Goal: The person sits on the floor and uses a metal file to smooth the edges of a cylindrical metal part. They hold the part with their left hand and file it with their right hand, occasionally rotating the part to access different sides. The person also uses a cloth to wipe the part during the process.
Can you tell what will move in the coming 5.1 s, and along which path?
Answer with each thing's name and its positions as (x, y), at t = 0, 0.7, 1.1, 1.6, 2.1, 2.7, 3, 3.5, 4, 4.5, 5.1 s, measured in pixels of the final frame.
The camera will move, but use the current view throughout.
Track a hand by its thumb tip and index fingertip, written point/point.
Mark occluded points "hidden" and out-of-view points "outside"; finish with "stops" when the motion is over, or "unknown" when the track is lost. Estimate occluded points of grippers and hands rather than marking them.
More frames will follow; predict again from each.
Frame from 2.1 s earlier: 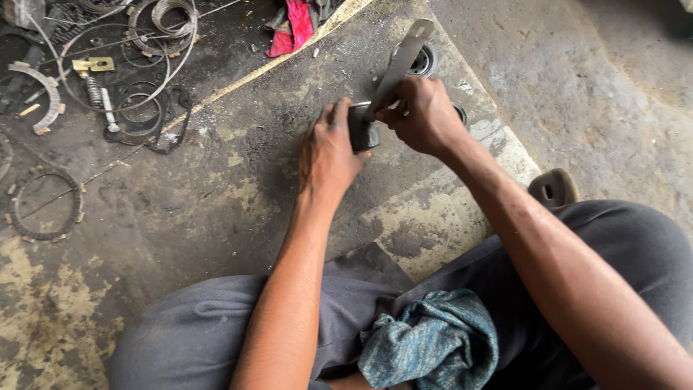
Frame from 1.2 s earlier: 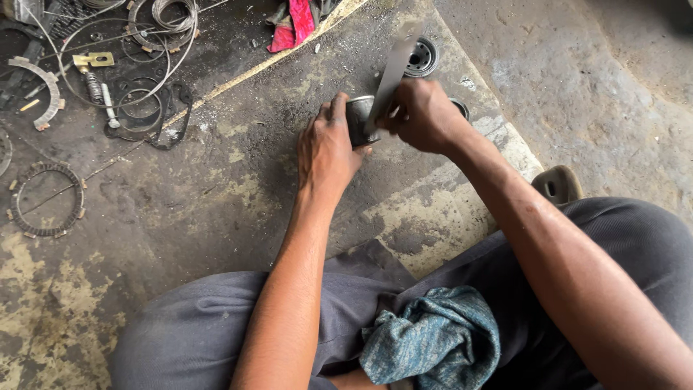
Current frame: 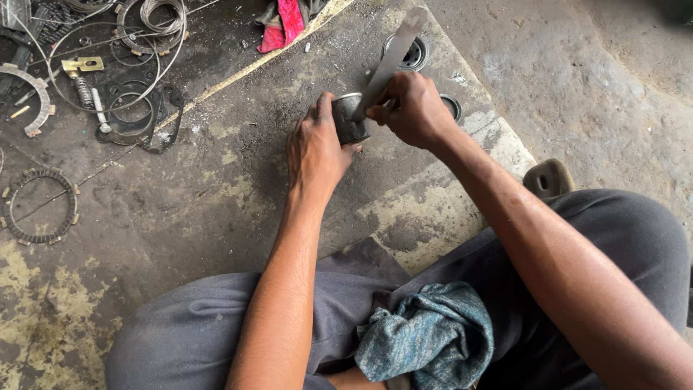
black cylindrical oil filter: (346, 119) (347, 118) (348, 117) (347, 119) (348, 119) (356, 121) (355, 121) (356, 125) stops
flat serrated metal file blade: (388, 65) (372, 62) (366, 71) (392, 66) (392, 63) (411, 51) (424, 63) (427, 82) (421, 87) stops
left hand: (356, 145)/(329, 96) (360, 144)/(328, 93) (358, 147)/(328, 95) (355, 148)/(332, 98) (354, 147)/(330, 95) (366, 152)/(346, 91) (366, 151)/(344, 95) (360, 152)/(345, 100) (360, 150)/(343, 102) (362, 156)/(352, 100) (359, 153)/(345, 102)
right hand: (370, 109)/(369, 105) (376, 104)/(377, 103) (375, 117)/(373, 109) (381, 110)/(379, 107) (381, 112)/(378, 110) (388, 90)/(392, 86) (385, 89)/(387, 93) (396, 93)/(392, 97) (389, 102)/(387, 105) (393, 100)/(382, 103) (397, 98)/(391, 103)

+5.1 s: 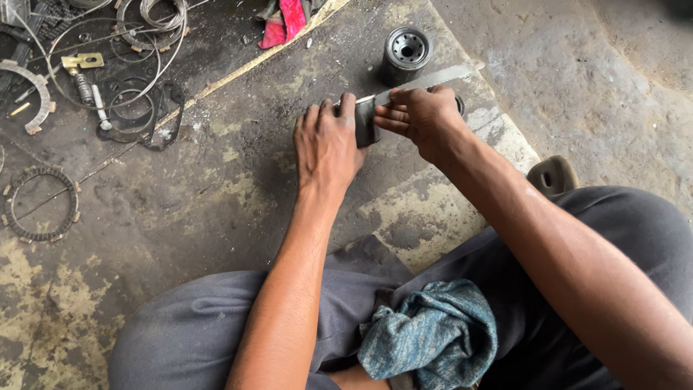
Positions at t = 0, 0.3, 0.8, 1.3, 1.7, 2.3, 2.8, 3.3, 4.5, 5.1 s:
flat serrated metal file blade: (427, 82) (423, 82) (422, 84) (412, 35) (391, 40) (389, 47) (383, 54) (382, 51) (370, 68) (377, 63)
left hand: (361, 149)/(346, 98) (360, 149)/(347, 103) (358, 151)/(347, 102) (361, 144)/(345, 90) (366, 146)/(348, 88) (362, 147)/(350, 91) (358, 148)/(349, 93) (358, 146)/(347, 92) (362, 145)/(343, 89) (360, 147)/(335, 88)
right hand: (399, 93)/(393, 98) (396, 95)/(391, 98) (393, 98)/(390, 99) (392, 71)/(396, 59) (383, 82)/(386, 77) (383, 81)/(384, 75) (385, 91)/(387, 85) (385, 86)/(384, 83) (383, 102)/(376, 98) (377, 99)/(377, 91)

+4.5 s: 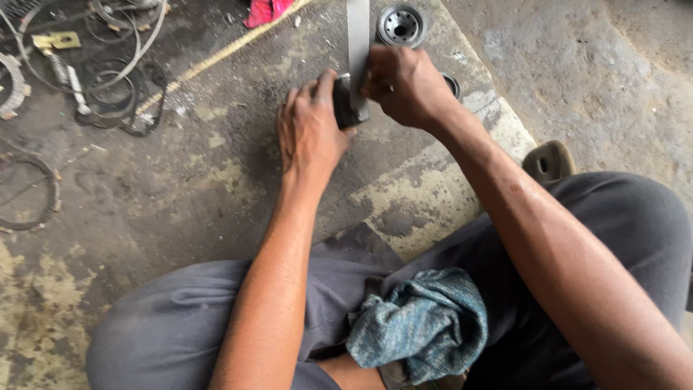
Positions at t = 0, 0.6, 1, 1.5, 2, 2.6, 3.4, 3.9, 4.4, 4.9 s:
flat serrated metal file blade: (358, 46) (365, 40) (362, 51) (372, 45) (388, 20) (370, 29) (361, 51) (373, 36) (364, 42) (364, 60)
right hand: (373, 83)/(366, 79) (366, 79)/(366, 71) (370, 88)/(366, 78) (372, 83)/(371, 78) (377, 39)/(374, 31) (366, 58)/(369, 58) (370, 77)/(369, 82) (376, 67)/(371, 68) (373, 70)/(367, 73) (369, 95)/(368, 94)

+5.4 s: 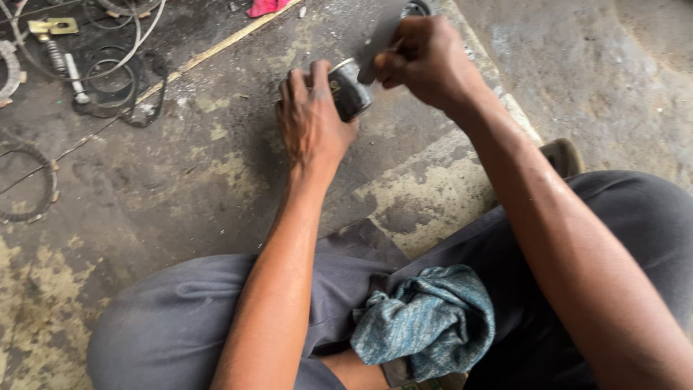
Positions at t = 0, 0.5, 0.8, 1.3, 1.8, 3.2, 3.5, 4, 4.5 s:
flat serrated metal file blade: (382, 30) (381, 27) (376, 31) (366, 44) (377, 47) (374, 44) stops
left hand: (350, 121)/(327, 68) (357, 124)/(344, 67) (351, 126)/(341, 70) (352, 124)/(334, 66) (351, 122)/(339, 63) (350, 123)/(337, 61) (349, 124)/(335, 64) (348, 119)/(328, 59) (353, 121)/(323, 59)
right hand: (382, 56)/(379, 49) (389, 52)/(385, 56) (384, 58)/(382, 65) (378, 73)/(375, 75) (386, 77)/(381, 80) (379, 77)/(376, 73) (378, 70)/(376, 71) (381, 68)/(378, 70) (379, 73)/(378, 75)

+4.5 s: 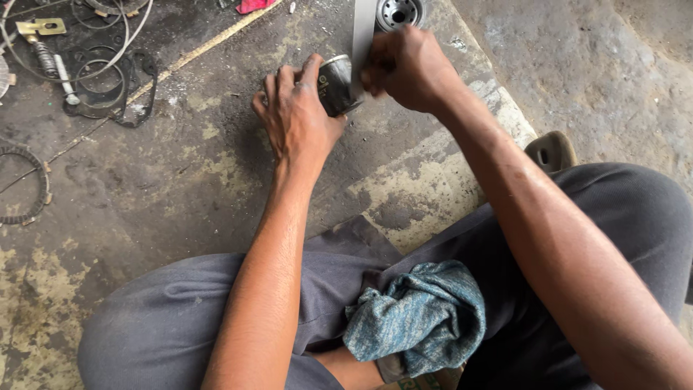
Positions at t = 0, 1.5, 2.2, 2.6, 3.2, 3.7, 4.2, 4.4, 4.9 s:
left hand: (344, 118)/(312, 56) (342, 119)/(326, 59) (340, 117)/(327, 55) (341, 118)/(320, 59) (336, 116)/(318, 58) (346, 115)/(319, 62) (339, 118)/(318, 57) stops
right hand: (368, 69)/(367, 71) (364, 46)/(366, 42) (366, 67)/(363, 69) (361, 51)/(359, 51) (358, 66)/(361, 65) (365, 69)/(360, 64) (366, 78)/(365, 74) (360, 62)/(361, 60) (369, 76)/(366, 72)

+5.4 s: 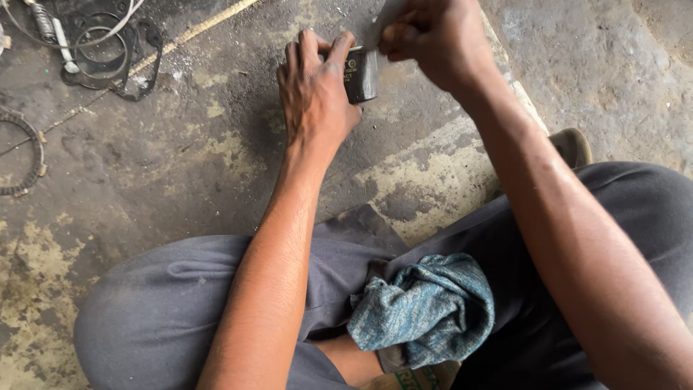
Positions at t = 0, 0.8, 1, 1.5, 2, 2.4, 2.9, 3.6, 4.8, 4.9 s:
flat serrated metal file blade: (387, 13) outside (382, 12) (373, 31) outside (388, 11) outside (387, 5) outside (418, 6)
right hand: (388, 25)/(386, 25) (388, 32)/(386, 29) (380, 57)/(379, 54) (386, 77)/(379, 80) (388, 30)/(380, 28) (384, 55)/(379, 50) (391, 27)/(385, 25) (385, 36)/(381, 34) (403, 15)/(400, 4) (401, 25)/(400, 23)

